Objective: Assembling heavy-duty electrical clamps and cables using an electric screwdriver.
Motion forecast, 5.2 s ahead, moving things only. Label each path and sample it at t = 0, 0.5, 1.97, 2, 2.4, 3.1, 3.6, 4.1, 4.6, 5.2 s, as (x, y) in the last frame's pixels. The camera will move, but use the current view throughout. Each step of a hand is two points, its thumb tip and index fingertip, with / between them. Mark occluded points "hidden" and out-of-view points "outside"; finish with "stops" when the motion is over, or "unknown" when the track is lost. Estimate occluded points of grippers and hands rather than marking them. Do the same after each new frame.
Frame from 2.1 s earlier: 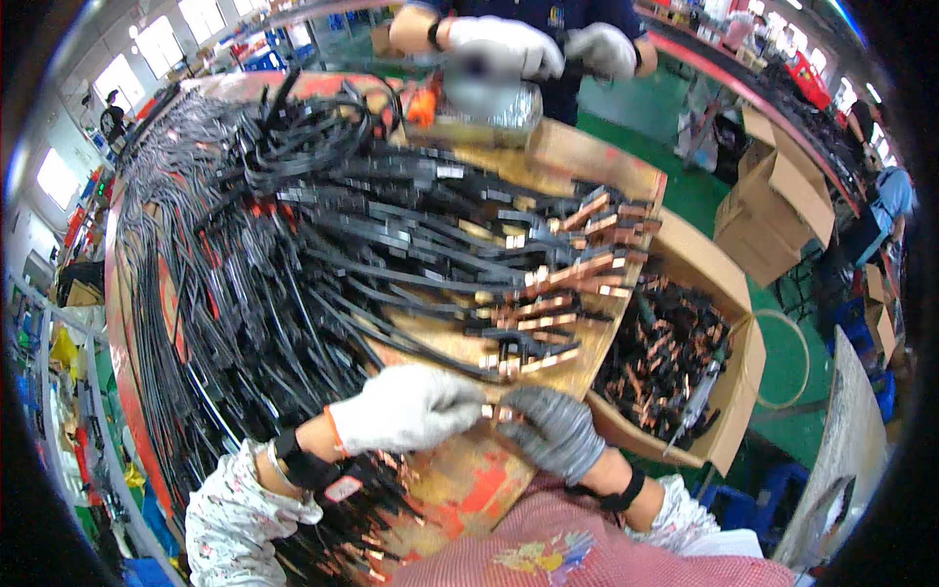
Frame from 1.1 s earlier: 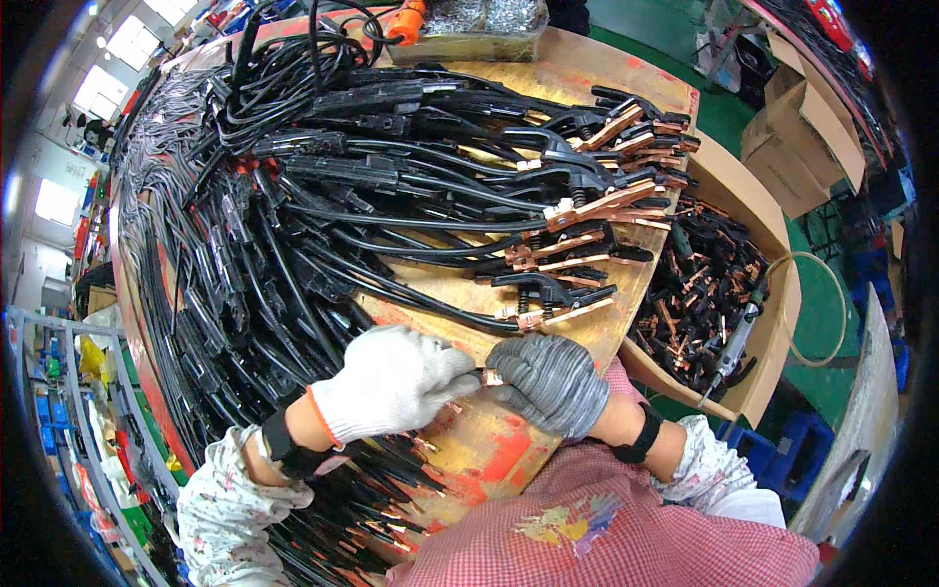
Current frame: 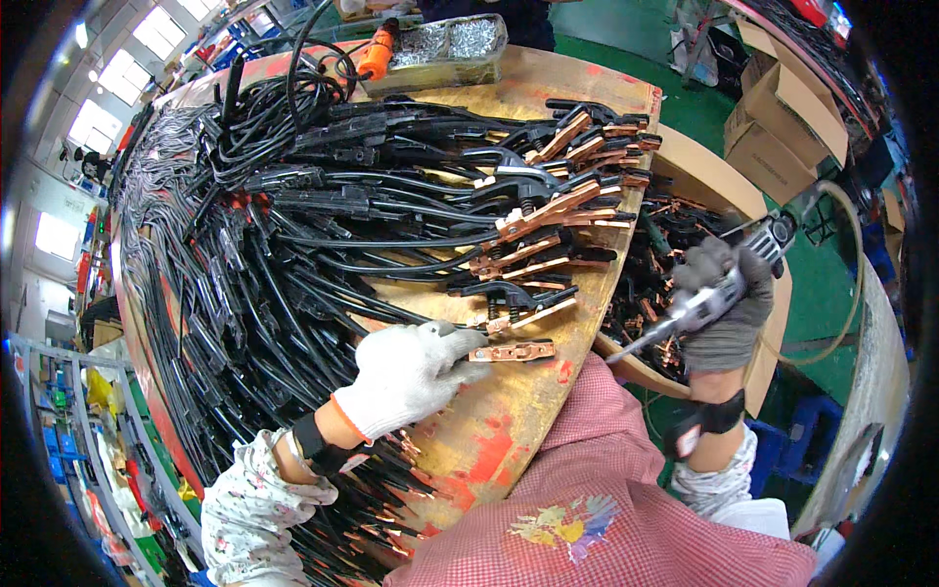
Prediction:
silver and green power screwdriver: (719, 291) (601, 301) (735, 318) stops
copper clamp with black lever: (511, 352) (504, 349) (529, 316) (529, 316) (538, 314) stops
copper clamp with black lever: hidden hidden hidden hidden hidden (648, 351) (601, 371) (557, 388) (485, 400) (524, 379)
black cable with handle sleeve: (373, 339) (375, 347) (367, 290) (365, 290) (405, 314) stops
black cable with handle sleeve: hidden hidden hidden hidden hidden (359, 351) (354, 332) (376, 354) stops
left hand: (482, 376)/(473, 342) (490, 364)/(468, 353) (486, 310)/(487, 294) (485, 307)/(485, 291) (317, 248)/(325, 232) (332, 368)/(343, 344) (369, 348)/(371, 341) (444, 385)/(432, 365) (444, 365)/(451, 351) (460, 365)/(466, 352)
right hand: (758, 253)/(727, 263) (559, 334)/(561, 245) (726, 319)/(736, 300) (727, 311)/(739, 286) (645, 321)/(643, 293) (626, 402)/(615, 363) (626, 342)/(566, 354) (564, 393)/(558, 382) (473, 381)/(475, 319) (511, 398)/(522, 369)

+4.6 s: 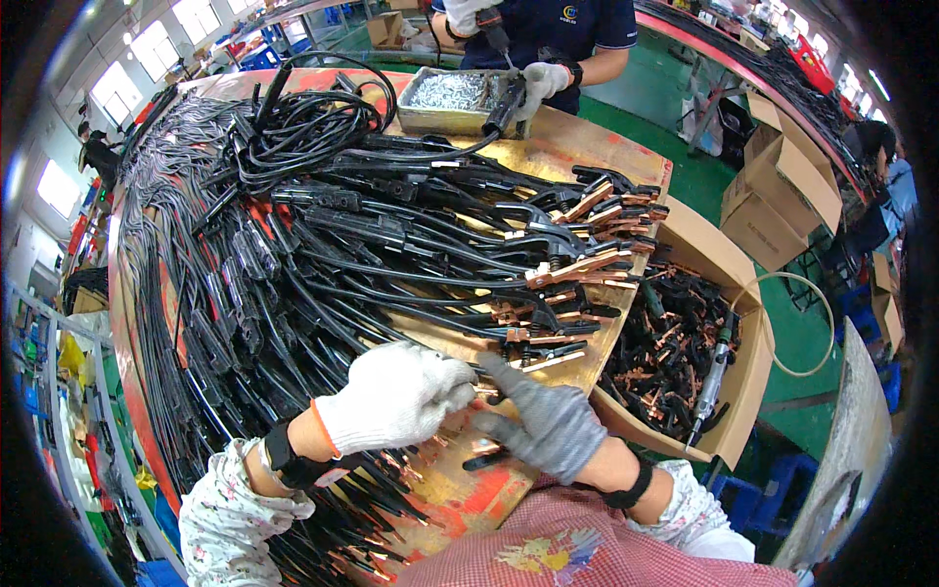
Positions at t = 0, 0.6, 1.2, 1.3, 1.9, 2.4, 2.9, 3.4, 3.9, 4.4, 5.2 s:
silver and green power screwdriver: (713, 379) (713, 379) (713, 379) (713, 379) (713, 379) (722, 371) (740, 352) (647, 342) (630, 347) (614, 371) (714, 355)
copper clamp with black lever: (491, 433) (524, 418) (501, 405) (494, 407) (482, 409) (514, 416) (521, 404) (500, 393) (499, 389) (496, 395) (544, 356)
black cable with handle sleeve: (396, 382) (396, 382) (394, 387) (392, 385) (384, 389) (392, 384) (394, 374) (395, 375) (396, 375) (400, 381) (409, 354)
left hand: (455, 397)/(461, 386) (471, 398)/(475, 388) (473, 402)/(465, 404) (472, 405)/(457, 409) (463, 417)/(454, 406) (488, 427)/(480, 393) (486, 416)/(486, 384) (475, 409)/(472, 381) (485, 407)/(472, 389) (481, 411)/(470, 398) (531, 368)/(525, 329)
right hand: (483, 414)/(488, 358) (511, 435)/(522, 408) (488, 421)/(488, 394) (488, 424)/(486, 395) (472, 421)/(474, 400) (696, 374)/(729, 351) (728, 345)/(725, 346) (604, 358)/(576, 344) (538, 401)/(518, 334) (529, 399)/(522, 370) (693, 359)/(693, 361)

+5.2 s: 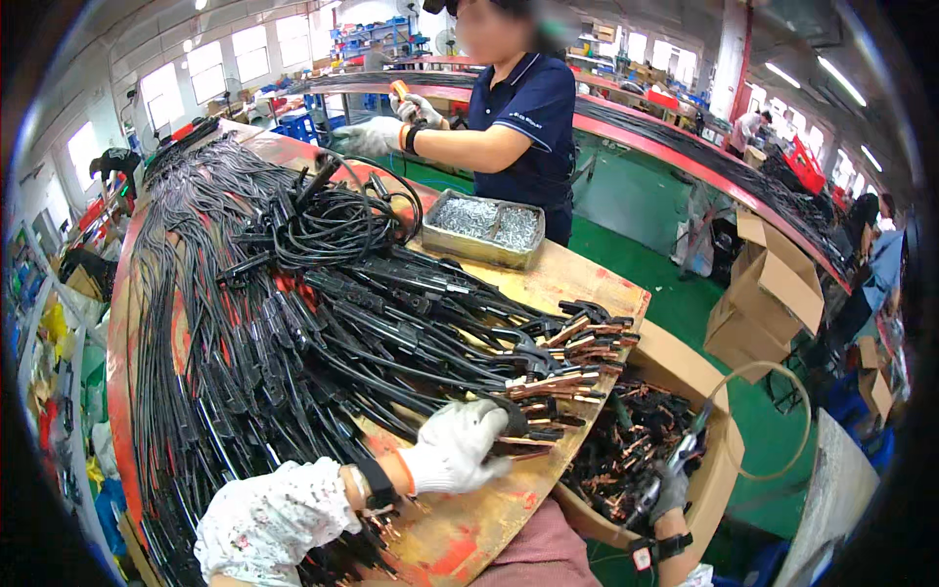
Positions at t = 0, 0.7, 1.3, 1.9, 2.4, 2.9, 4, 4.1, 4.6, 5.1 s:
silver and green power screwdriver: (678, 458) (670, 481) (670, 481) (670, 481) (670, 481) (670, 481) (670, 481) (670, 481) (670, 481) (674, 471)
copper clamp with black lever: hidden hidden hidden hidden hidden (576, 493) (453, 493) (447, 497) (440, 493) (461, 482)
black cable with handle sleeve: hidden (374, 453) (372, 451) (374, 445) (394, 424) (383, 439) (368, 461) (360, 464) (357, 462) (360, 456)
left hand: (505, 454)/(504, 422) (389, 509)/(365, 491) (398, 492)/(414, 469) (404, 484)/(395, 481) (425, 457)/(426, 451) (428, 476)/(428, 473) (422, 489)/(416, 483) (410, 498)/(414, 486) (413, 499)/(406, 488) (435, 495)/(435, 471)
right hand: (658, 462)/(659, 464) (426, 506)/(426, 477) (427, 487)/(433, 487) (615, 468)/(621, 470) (631, 442)/(636, 429) (583, 494)/(566, 501) (450, 506)/(449, 483) (443, 508)/(442, 484) (438, 500)/(436, 482) (660, 484)/(689, 458)

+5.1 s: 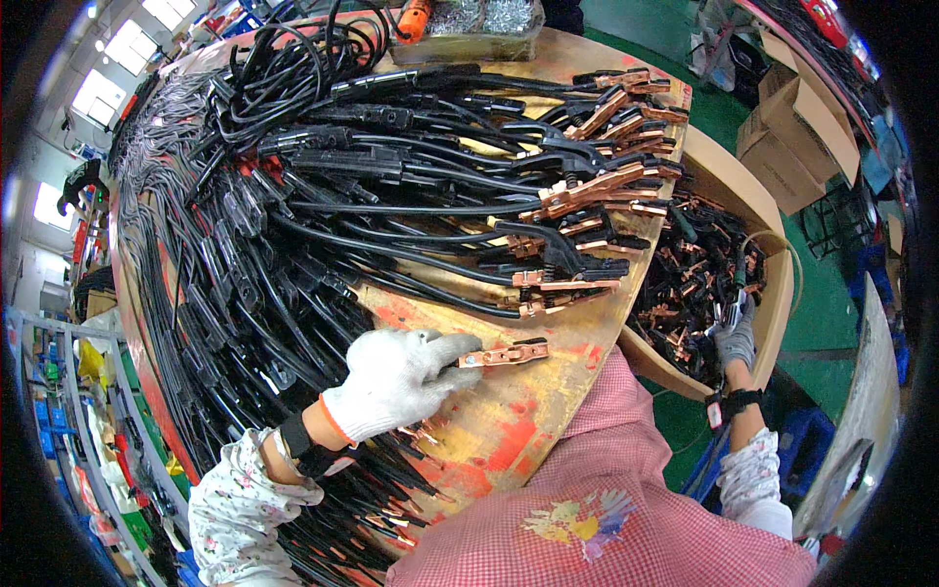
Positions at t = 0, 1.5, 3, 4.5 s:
silver and green power screwdriver: (732, 311) (594, 341) hidden (708, 411)
copper clamp with black lever: (503, 354) (498, 358) (545, 334) (532, 330)
black cable with handle sleeve: (370, 352) (382, 356) (420, 329) (419, 328)
left hand: (473, 379)/(468, 345) (477, 377)/(466, 361) (512, 387)/(499, 358) (415, 555)/(412, 536)
right hand: (718, 326)/(746, 298) (536, 382)/(548, 317) (715, 261)/(724, 260) (652, 365)/(669, 352)

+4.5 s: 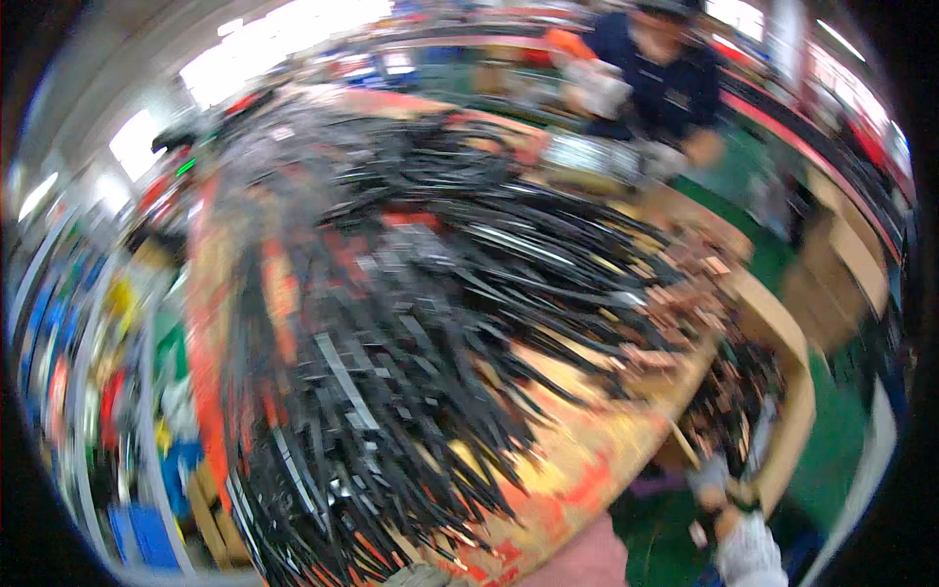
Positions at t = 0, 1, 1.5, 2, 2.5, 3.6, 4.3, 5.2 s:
copper clamp with black lever: hidden hidden hidden hidden hidden hidden (720, 453) (552, 480)
black cable with handle sleeve: hidden hidden (496, 374) (499, 355) (522, 381) (501, 393) (518, 392) (513, 408)
left hand: (457, 586)/(465, 566) outside (474, 471)/(504, 429) (481, 429)/(485, 415) (459, 511)/(497, 473) (512, 418)/(514, 400) (538, 426)/(538, 413) (562, 443)/(554, 444)
right hand: (684, 468)/(700, 460) (637, 534)/(645, 525) (497, 420)/(511, 400) (511, 398)/(515, 394) (554, 413)/(557, 405) (671, 408)/(673, 404) (724, 461)/(731, 440) (557, 450)/(564, 442)

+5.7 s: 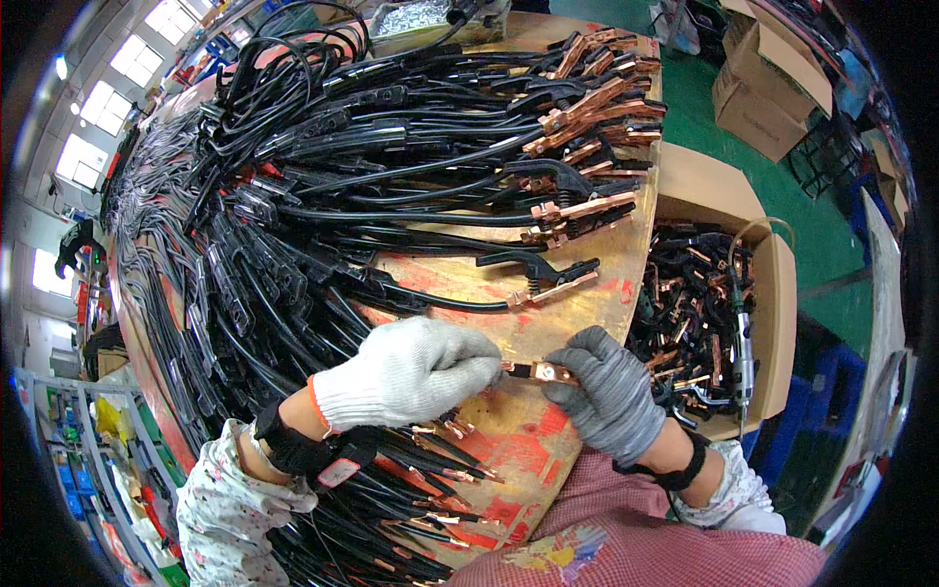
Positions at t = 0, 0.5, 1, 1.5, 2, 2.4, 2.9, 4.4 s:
silver and green power screwdriver: (742, 349) (742, 349) (742, 349) (742, 349) (748, 323) (780, 280) (687, 287) (743, 340)
copper clamp with black lever: (540, 373) (521, 371) (504, 364) (518, 374) (540, 350) (531, 330) (514, 341) (564, 266)
black cable with handle sleeve: (408, 352) (404, 352) (391, 345) (380, 349) (395, 340) (387, 332) (399, 336) (437, 280)
left hand: (494, 371)/(488, 368) (493, 375)/(485, 379) (460, 377)/(455, 364) (473, 411)/(464, 351) (499, 370)/(499, 334) (495, 349)/(495, 325) (493, 358)/(493, 335) (536, 293)/(528, 255)
right hand: (545, 392)/(553, 360) (514, 388)/(518, 357) (506, 380)/(501, 350) (550, 383)/(567, 311) (730, 330)/(755, 307) (787, 230)/(745, 206) (620, 285)/(597, 273) (733, 360)/(748, 338)

